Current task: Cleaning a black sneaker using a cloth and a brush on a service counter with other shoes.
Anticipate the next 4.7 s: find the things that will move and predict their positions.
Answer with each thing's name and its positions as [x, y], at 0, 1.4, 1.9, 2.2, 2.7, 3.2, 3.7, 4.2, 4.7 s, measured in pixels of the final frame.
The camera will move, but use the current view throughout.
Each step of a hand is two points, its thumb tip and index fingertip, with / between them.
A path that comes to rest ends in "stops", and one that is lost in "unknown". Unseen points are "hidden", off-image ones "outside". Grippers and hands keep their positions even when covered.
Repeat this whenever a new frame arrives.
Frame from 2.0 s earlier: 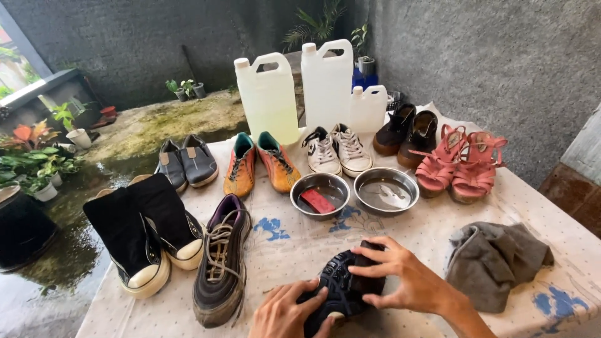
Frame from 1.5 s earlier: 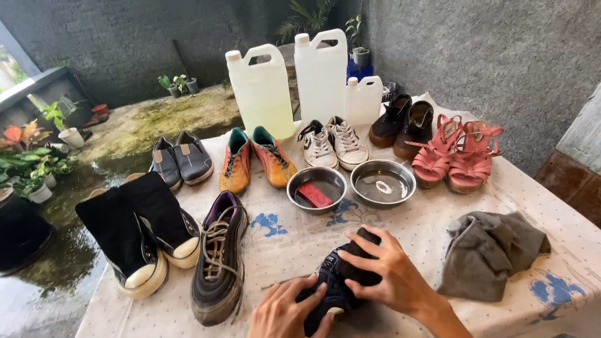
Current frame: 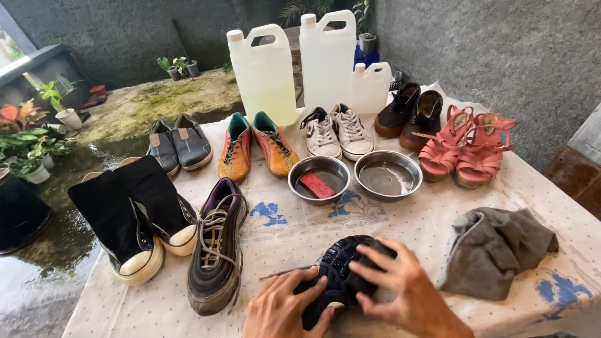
black shoe brush: [372, 266] [392, 260] [388, 257] [395, 255] [389, 270] [373, 274] [362, 268] [355, 251] [364, 227]
left hand: [335, 307]/[327, 279] [332, 304]/[326, 276] [335, 302]/[326, 275] [333, 304]/[325, 274] [331, 307]/[323, 274] [334, 313]/[327, 278] [332, 315]/[319, 257] [338, 315]/[296, 246] [339, 317]/[298, 246]
right hand: [360, 292]/[351, 262] [371, 295]/[368, 272] [372, 280]/[372, 249] [378, 281]/[380, 250] [377, 285]/[380, 255] [354, 293]/[355, 264] [341, 283]/[342, 253] [334, 271]/[333, 245] [347, 240]/[347, 221]

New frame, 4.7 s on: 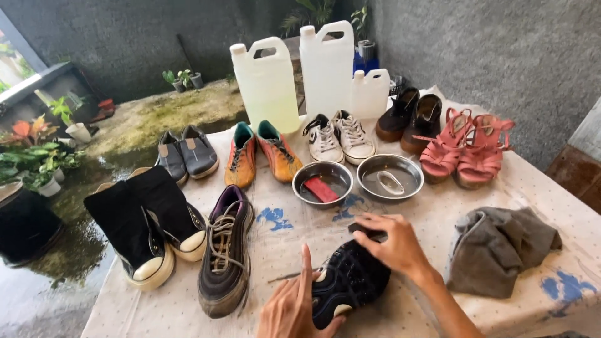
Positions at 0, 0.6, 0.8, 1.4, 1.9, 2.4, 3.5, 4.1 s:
black shoe brush: [368, 232] [381, 241] [375, 253] [368, 243] [368, 246] [388, 252] [388, 247] [397, 253]
left hand: [346, 321]/[304, 251] [343, 320]/[301, 246] [337, 315]/[315, 264] [338, 313]/[317, 268] [340, 314]/[319, 268] [337, 310]/[317, 265] [337, 304]/[317, 263] [338, 302]/[316, 264]
right hand: [352, 244]/[351, 226] [366, 251]/[368, 229] [369, 259]/[364, 236] [363, 248]/[353, 229] [357, 250]/[355, 229] [388, 267]/[377, 242] [386, 259]/[375, 235] [404, 273]/[386, 253]

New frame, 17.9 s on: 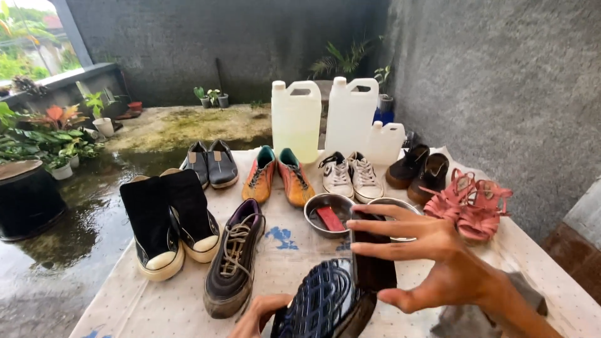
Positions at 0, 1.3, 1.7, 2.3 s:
black shoe brush: [372, 252] [367, 238] [374, 256] [365, 244]
right hand: [379, 304]/[353, 261] [361, 271]/[351, 224] [376, 294]/[355, 248] [362, 280]/[349, 234]

